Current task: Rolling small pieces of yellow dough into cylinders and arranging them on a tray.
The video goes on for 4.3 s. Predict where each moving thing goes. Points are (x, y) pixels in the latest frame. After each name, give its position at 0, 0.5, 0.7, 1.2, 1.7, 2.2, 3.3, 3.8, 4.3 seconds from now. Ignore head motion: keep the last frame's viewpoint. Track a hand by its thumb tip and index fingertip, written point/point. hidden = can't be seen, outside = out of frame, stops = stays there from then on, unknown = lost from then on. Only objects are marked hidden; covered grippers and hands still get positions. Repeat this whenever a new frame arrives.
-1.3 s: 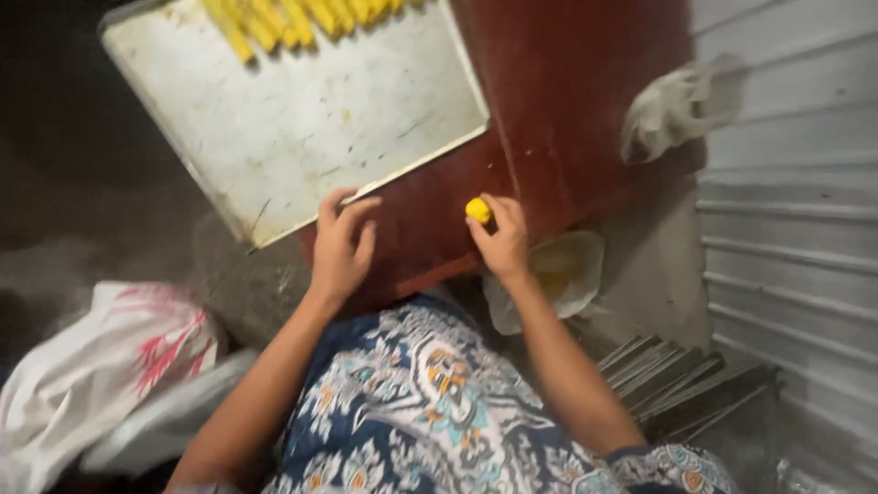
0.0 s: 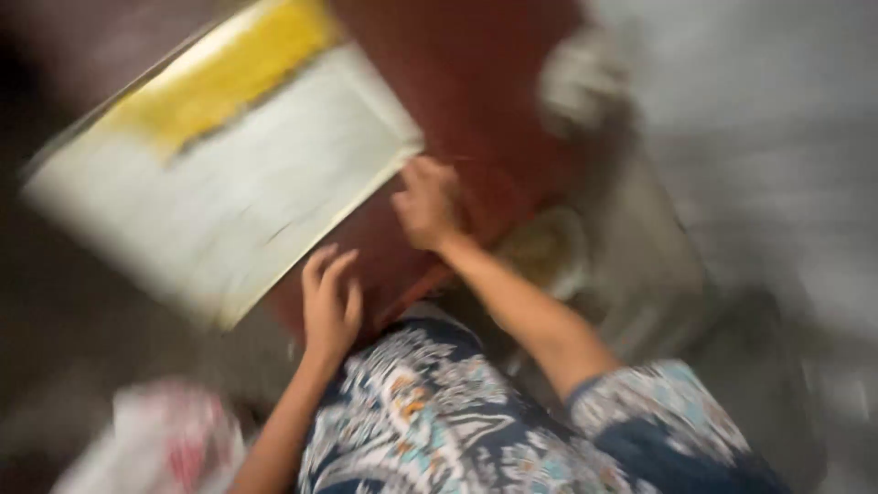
yellow dough piece: hidden (299, 267) (308, 273) (497, 214) (488, 234) (492, 241) (477, 242) (471, 243) (466, 244)
left hand: (353, 280)/(352, 255) (332, 313)/(313, 279) (327, 320)/(317, 291) (482, 269)/(489, 252) (479, 218)/(476, 205) (472, 235)/(474, 214) (445, 249)/(438, 201) (328, 236)/(308, 202) (257, 52)/(220, 29)
right hand: (399, 198)/(404, 172) (344, 297)/(320, 274) (337, 309)/(319, 289) (506, 282)/(504, 256) (492, 227)/(503, 218) (488, 247)/(497, 232) (481, 253)/(494, 223) (435, 203)/(457, 167) (468, 242)/(473, 225)

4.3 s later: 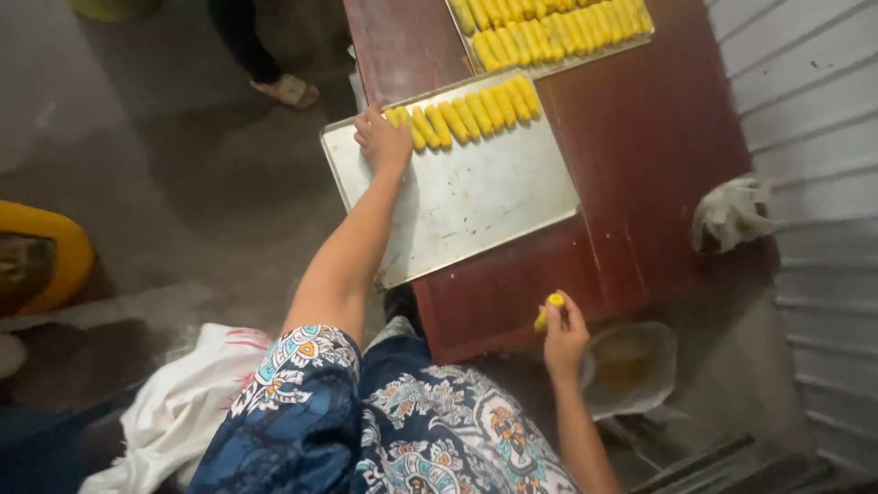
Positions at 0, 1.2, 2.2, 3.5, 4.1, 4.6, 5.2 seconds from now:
yellow dough piece: (550, 310) (448, 177) (412, 139) (411, 155) (391, 144) (394, 146) (371, 138)
yellow dough roll with dark specks: (409, 129) (409, 129) (409, 129) (400, 120) (405, 108) stops
yellow dough roll: (425, 128) (425, 128) (406, 106) (417, 96) stops
left hand: (402, 127)/(379, 107) (414, 108)/(410, 90) (395, 102)/(399, 84) (391, 105)/(398, 93) (367, 104)/(381, 91) (370, 107)/(380, 96) (368, 141)/(382, 135)
right hand: (554, 308)/(558, 293) (435, 158)/(438, 166) (406, 130)/(419, 126) (403, 141)/(415, 145) (381, 134)/(398, 132) (387, 136)/(402, 133) (362, 142)/(411, 124)

